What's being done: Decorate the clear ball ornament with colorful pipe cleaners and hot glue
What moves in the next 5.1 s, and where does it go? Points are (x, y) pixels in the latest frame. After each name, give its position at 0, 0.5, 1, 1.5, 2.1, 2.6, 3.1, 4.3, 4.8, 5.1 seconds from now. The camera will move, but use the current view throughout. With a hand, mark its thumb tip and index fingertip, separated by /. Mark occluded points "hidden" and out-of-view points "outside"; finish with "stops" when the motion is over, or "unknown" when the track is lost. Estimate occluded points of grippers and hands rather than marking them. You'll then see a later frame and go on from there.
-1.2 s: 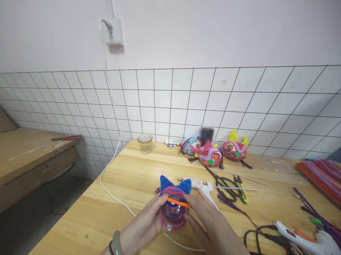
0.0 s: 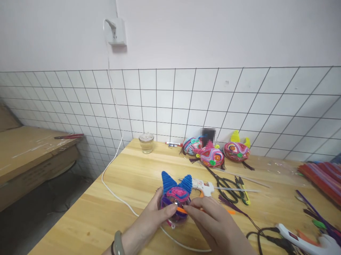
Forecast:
clear ball ornament with blue ears: (176, 199) (176, 198) (166, 187) (160, 183) (161, 182) (157, 179) (155, 177) (153, 175) stops
orange pipe cleaner: (183, 210) (184, 210) (177, 233) (185, 220) stops
white hot glue gun with orange trigger: (205, 188) (205, 188) (205, 188) (207, 190) (207, 188) (217, 176) (204, 200) hidden hidden hidden
left hand: (176, 205)/(178, 188) (179, 216)/(178, 189) (169, 194)/(167, 178) (160, 187)/(159, 173) (158, 186)/(160, 175) (157, 183)/(157, 172) (158, 185)/(157, 170) (161, 186)/(151, 169) stops
right hand: (195, 214)/(182, 208) (196, 216)/(186, 212) (181, 229)/(181, 240) (213, 198)/(217, 211) (208, 199)/(211, 203) (206, 191)/(210, 195) (196, 207)/(193, 237) unknown

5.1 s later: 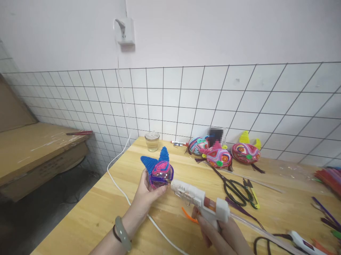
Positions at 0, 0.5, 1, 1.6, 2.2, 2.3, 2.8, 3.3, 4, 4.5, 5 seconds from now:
clear ball ornament with blue ears: (161, 172) (160, 173) (160, 172) (160, 172) (159, 170) (159, 170) (159, 171) (159, 171) (158, 171) (152, 168) (162, 174)
white hot glue gun with orange trigger: hidden (202, 203) (202, 203) (203, 202) (205, 200) (205, 200) (204, 202) (206, 200) (222, 183) (217, 190) (218, 193)
left hand: (167, 184)/(157, 166) (167, 184)/(157, 166) (166, 183)/(156, 166) (166, 182)/(156, 166) (166, 182)/(156, 167) (166, 182)/(156, 167) (166, 182)/(156, 167) (166, 183)/(156, 167) (165, 181)/(156, 167) (158, 175)/(151, 166) (168, 182)/(160, 169)

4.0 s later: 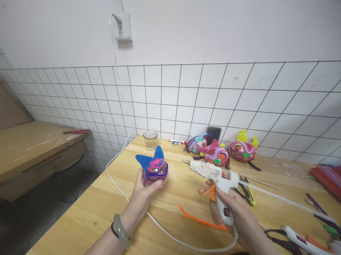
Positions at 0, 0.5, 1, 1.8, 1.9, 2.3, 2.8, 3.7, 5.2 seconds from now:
clear ball ornament with blue ears: (156, 169) (150, 167) (160, 173) (180, 192) (181, 194) (182, 195) (181, 197) (179, 202) (180, 212)
orange pipe cleaner: (201, 221) (201, 221) (188, 215) (194, 201) (193, 202) (189, 203) (187, 205) (183, 210) (180, 216)
white hot glue gun with orange trigger: (220, 181) (214, 188) (214, 191) stops
left hand: (162, 179)/(154, 165) (155, 173)/(149, 165) (166, 181)/(158, 167) (180, 203)/(179, 181) (181, 205)/(181, 183) (183, 207)/(182, 184) (178, 200)/(180, 183) (183, 204)/(182, 188) (182, 211)/(184, 199)
right hand: (215, 187)/(206, 191) (208, 187)/(213, 201) (192, 215)/(190, 218) (205, 215)/(195, 211) (206, 218)/(193, 212) (202, 218)/(189, 210) (201, 221)/(188, 210) (196, 222)/(187, 218) (195, 230)/(184, 227)

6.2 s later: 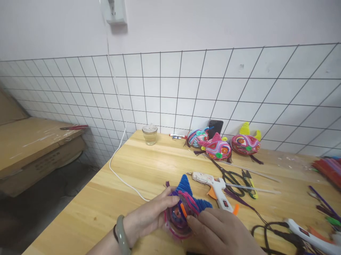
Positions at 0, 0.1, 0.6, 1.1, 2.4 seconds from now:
orange pipe cleaner: (184, 212) (184, 211) (184, 215) (186, 208) (191, 206)
left hand: (180, 197)/(185, 193) (179, 194)/(186, 192) (187, 204)/(189, 195) (185, 200)/(191, 195) (185, 198)/(187, 191)
right hand: (198, 235)/(188, 224) (197, 233)/(188, 224) (196, 236)/(185, 223) (199, 226)/(188, 218) (205, 207)/(197, 207)

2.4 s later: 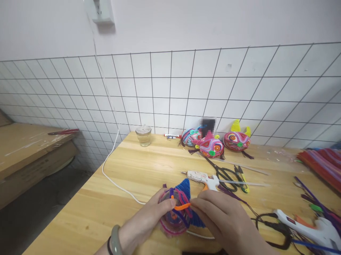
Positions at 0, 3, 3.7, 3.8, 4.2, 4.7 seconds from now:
clear ball ornament with blue ears: (177, 210) (168, 187) (175, 204) (174, 204) (173, 200) (172, 196)
orange pipe cleaner: (184, 206) (172, 207) (187, 239) (187, 239) (189, 237) (194, 234)
left hand: (179, 199)/(181, 191) (166, 190)/(164, 175) (188, 223)/(181, 199) (188, 222)/(180, 198) (186, 214)/(178, 192) (175, 204)/(177, 186)
right hand: (198, 206)/(190, 207) (185, 218)/(181, 218) (184, 221)/(176, 217) (186, 224)/(177, 217) (188, 217)/(178, 210) (187, 218)/(178, 213)

